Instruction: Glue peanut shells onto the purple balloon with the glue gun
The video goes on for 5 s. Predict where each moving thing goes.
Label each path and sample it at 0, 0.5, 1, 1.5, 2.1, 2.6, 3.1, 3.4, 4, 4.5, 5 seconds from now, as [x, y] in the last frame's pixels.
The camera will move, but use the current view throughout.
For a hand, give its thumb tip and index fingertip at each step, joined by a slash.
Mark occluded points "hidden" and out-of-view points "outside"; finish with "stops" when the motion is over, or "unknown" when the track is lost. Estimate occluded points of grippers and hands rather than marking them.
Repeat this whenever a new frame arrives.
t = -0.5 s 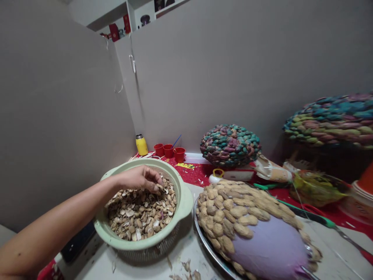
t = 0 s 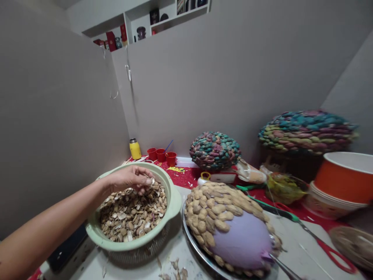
peanut shell piece: [152, 181] outside outside outside outside outside outside outside outside outside outside
left hand: [152, 183]/[151, 180] outside outside outside outside outside outside outside outside/[258, 264] outside/[244, 262] outside/[251, 270]

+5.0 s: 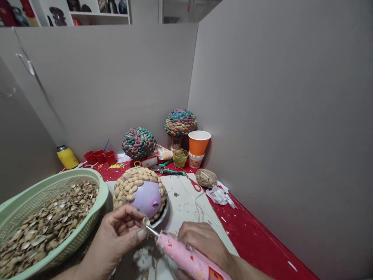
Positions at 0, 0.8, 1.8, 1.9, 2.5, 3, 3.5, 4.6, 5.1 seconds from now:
peanut shell piece: [146, 224] [147, 224] [148, 227] [148, 227] [146, 225] [145, 223] [144, 221] [141, 217] [141, 216]
left hand: [146, 231]/[141, 221] [148, 232]/[141, 224] [147, 234]/[140, 224] [147, 235]/[139, 224] [146, 231]/[138, 221] [145, 227]/[137, 218] [142, 225]/[135, 218] [138, 226]/[132, 217] [140, 223]/[132, 214]
right hand: [182, 273]/[188, 263] [184, 263]/[190, 263] [175, 254]/[187, 260] [177, 254]/[189, 260] [178, 255]/[192, 261] [180, 252]/[194, 262] [177, 252]/[194, 259] [180, 253]/[197, 264] [180, 255]/[195, 263]

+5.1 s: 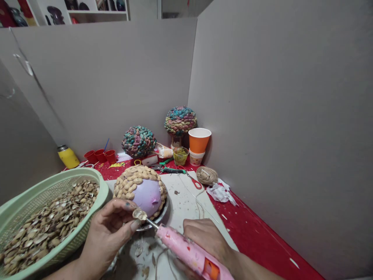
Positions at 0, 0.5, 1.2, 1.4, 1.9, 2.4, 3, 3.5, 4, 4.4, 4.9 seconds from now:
pink hot glue gun: [191, 253] [190, 254] [192, 253] [194, 255] [196, 257] [193, 258] [191, 257] [192, 256] [192, 256] [192, 256] [193, 209]
peanut shell piece: [140, 214] [145, 221] [145, 222] [145, 224] [145, 222] [145, 220] [143, 216] [142, 214] [140, 214] [140, 214] [103, 199]
left hand: [139, 221]/[131, 212] [143, 227]/[138, 217] [144, 229]/[136, 218] [143, 232]/[136, 222] [142, 229]/[137, 221] [141, 225]/[138, 220] [139, 222]/[135, 215] [138, 219]/[131, 211] [136, 216]/[131, 205] [137, 216]/[134, 205] [98, 203]/[94, 189]
right hand: [179, 252]/[195, 260] [177, 253]/[191, 258] [177, 257]/[192, 260] [178, 258]/[196, 263] [180, 258]/[195, 263] [179, 258]/[198, 265] [177, 254]/[193, 261] [178, 260]/[196, 262] [179, 259]/[195, 262] [176, 254]/[195, 262] [187, 214]/[198, 217]

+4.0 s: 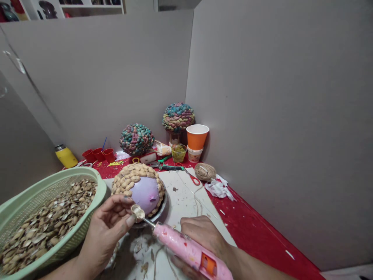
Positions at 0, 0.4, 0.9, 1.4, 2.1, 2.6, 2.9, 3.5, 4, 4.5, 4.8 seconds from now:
pink hot glue gun: [189, 251] [189, 251] [190, 205] [195, 207] [193, 215] stops
peanut shell piece: [138, 212] [136, 211] [99, 198] [98, 200] [88, 197] [96, 193] [102, 195] [111, 196] [101, 203] [104, 209] [114, 211]
purple balloon partly covered in peanut shells: [138, 191] [138, 191] [138, 191] [138, 191] [138, 191] [138, 195] [139, 196] [140, 196] [141, 197] [143, 197] [145, 197]
left hand: [134, 214]/[129, 203] [134, 214]/[131, 203] [92, 202]/[90, 188] [92, 201]/[87, 191] [81, 201]/[80, 188] [90, 196]/[86, 187] [96, 200]/[92, 188] [106, 200]/[99, 194] [95, 204]/[90, 200] [101, 211]/[96, 209] [113, 213]/[110, 213]
right hand: [176, 254]/[192, 257] [173, 250]/[192, 257] [185, 210]/[196, 213] [200, 215]/[202, 209] [144, 181]/[142, 161] [136, 177]/[134, 166] [137, 174]/[137, 168] [143, 169]/[142, 170] [143, 173]/[141, 165] [141, 179]/[141, 168] [142, 178]/[142, 169]

